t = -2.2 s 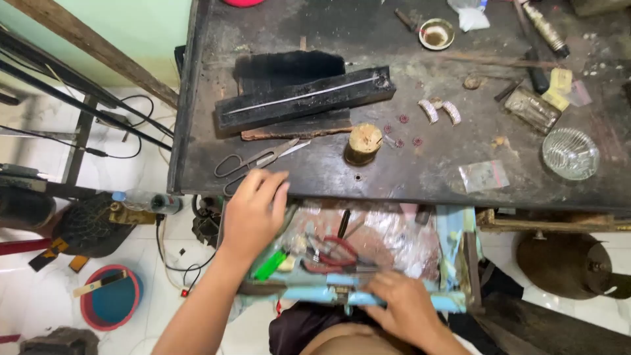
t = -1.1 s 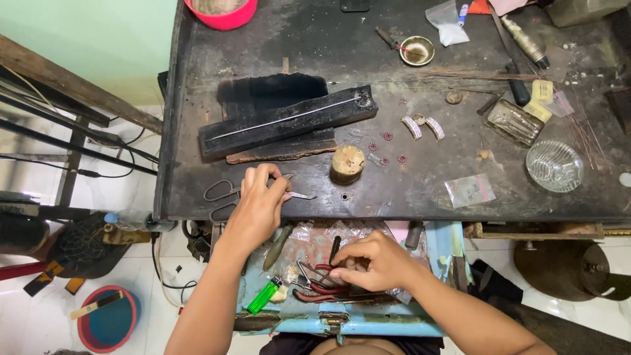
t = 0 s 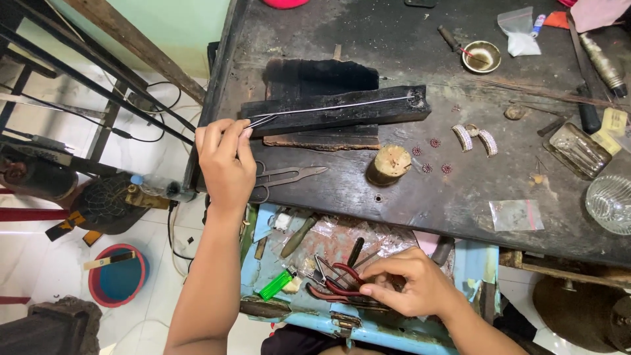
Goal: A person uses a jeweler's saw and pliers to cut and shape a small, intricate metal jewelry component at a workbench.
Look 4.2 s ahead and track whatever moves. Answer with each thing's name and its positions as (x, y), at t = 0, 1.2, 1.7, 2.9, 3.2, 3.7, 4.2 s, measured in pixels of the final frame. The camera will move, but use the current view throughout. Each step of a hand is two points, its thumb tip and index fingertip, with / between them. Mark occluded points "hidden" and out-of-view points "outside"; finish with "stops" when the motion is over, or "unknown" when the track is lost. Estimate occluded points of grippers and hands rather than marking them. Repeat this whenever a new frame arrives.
long thin metal rod: (330, 107) (343, 119) (348, 129) (359, 122) stops
metal tweezers: (258, 121) (327, 188) (332, 198) (315, 158) stops
left hand: (241, 130)/(248, 123) (320, 196)/(320, 190) (328, 202)/(328, 196) (293, 139)/(292, 131) (274, 151)/(278, 153) (305, 179)/(301, 157) (294, 186)/(288, 154)
right hand: (361, 289)/(361, 280) (361, 291)/(361, 281) (360, 293)/(362, 284) (433, 197)/(434, 200) (439, 199)/(449, 195) (444, 203)/(454, 200) (449, 204)/(457, 201)

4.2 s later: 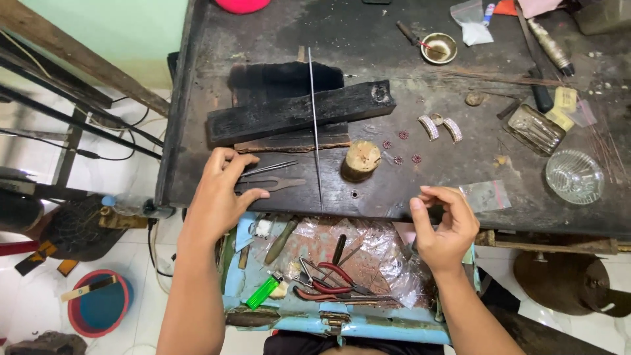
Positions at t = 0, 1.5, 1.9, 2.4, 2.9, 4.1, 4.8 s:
metal shears: (266, 183) (266, 183) (266, 183) (266, 183) (266, 183) (277, 218) (290, 219)
small stack of copper filigree rosettes: (416, 159) hidden hidden (405, 146) (411, 159) (407, 168) (403, 165)
left hand: (265, 194)/(255, 163) (271, 163)/(266, 192) (267, 161)/(265, 188) (279, 245)/(282, 236) (229, 194)/(225, 172) (261, 243)/(258, 236) (265, 244)/(260, 247)
right hand: (415, 195)/(422, 192) (412, 141)/(409, 132) (388, 145)/(386, 135) (408, 151)/(405, 139) (418, 168)/(419, 153) (411, 176)/(416, 162) (407, 172)/(412, 160)

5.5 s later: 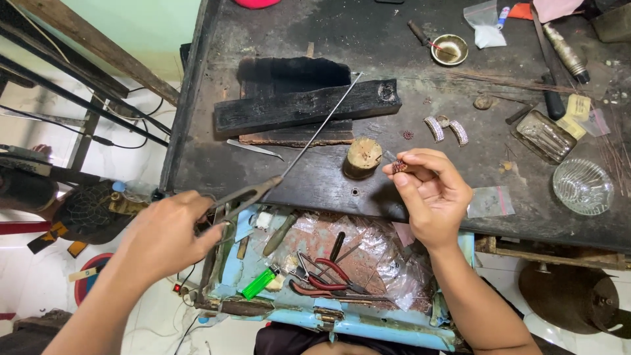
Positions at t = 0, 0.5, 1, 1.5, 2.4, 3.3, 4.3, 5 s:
long thin metal rod: (320, 127) (305, 147) stops
metal shears: (240, 200) (213, 165) (280, 166) (323, 185) (363, 178) (369, 186) stops
small stack of copper filigree rosettes: (399, 167) (394, 167) (399, 164) (398, 148) (426, 158) (416, 155) (409, 152) (411, 151)
left hand: (217, 230)/(208, 212) (184, 187)/(169, 181) (266, 208)/(265, 190) (327, 204)/(327, 195) (345, 209)/(345, 207) (338, 216)/(336, 213) (338, 211)/(334, 213) (335, 209)/(342, 206)
right hand: (398, 175)/(406, 161) (394, 175)/(400, 163) (398, 170)/(408, 154) (397, 154)/(407, 141) (428, 168)/(437, 154) (413, 162)/(424, 149) (407, 159)/(415, 147) (408, 157)/(417, 147)

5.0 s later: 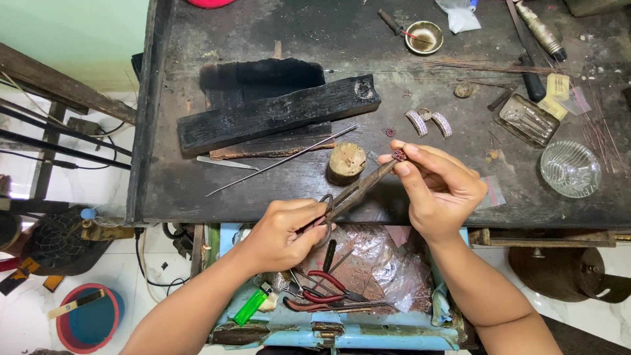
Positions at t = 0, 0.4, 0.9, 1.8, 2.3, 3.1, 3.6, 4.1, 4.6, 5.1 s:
right hand: (397, 162)/(406, 150) (396, 162)/(405, 150) (396, 163)/(405, 151) (392, 166)/(401, 155) (391, 168)/(400, 159) (389, 166)/(398, 160) (386, 166)/(397, 163) (393, 166)/(412, 147) (394, 164)/(407, 154) (389, 164)/(401, 159)

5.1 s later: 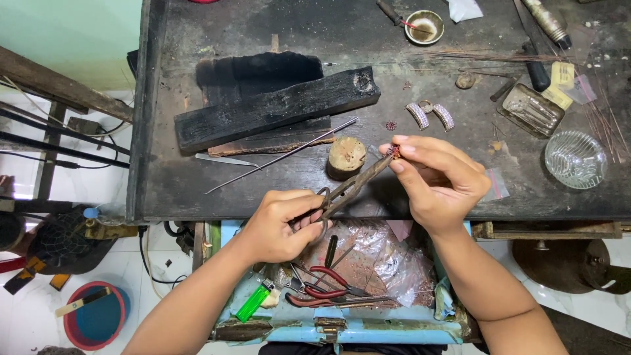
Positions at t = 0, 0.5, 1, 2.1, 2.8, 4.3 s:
right hand: (389, 159)/(400, 153) (387, 159)/(398, 153) (389, 162)/(402, 151) (388, 156)/(399, 153) (384, 156)/(397, 153) (410, 158)/(440, 149)

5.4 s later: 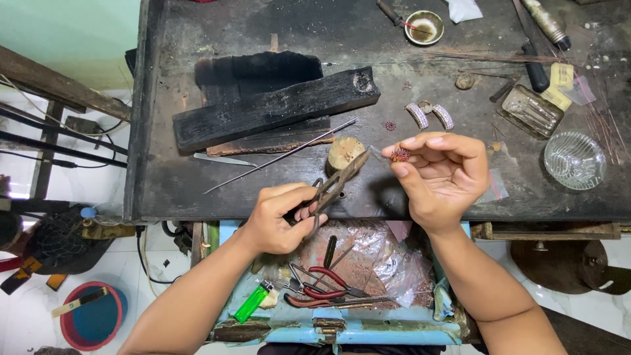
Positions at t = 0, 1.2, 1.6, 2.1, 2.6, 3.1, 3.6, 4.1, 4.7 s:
small stack of copper filigree rosettes: (400, 155) hidden hidden (383, 130) (396, 141) (388, 144) (386, 143) (382, 140) (381, 141)
right hand: (397, 164)/(436, 148) (386, 168)/(381, 154) (388, 150)/(380, 137) (396, 136)/(387, 121) (393, 151)/(407, 134) (384, 155)/(400, 139) (383, 153)/(397, 141) (380, 150)/(391, 141) (376, 147)/(388, 144)

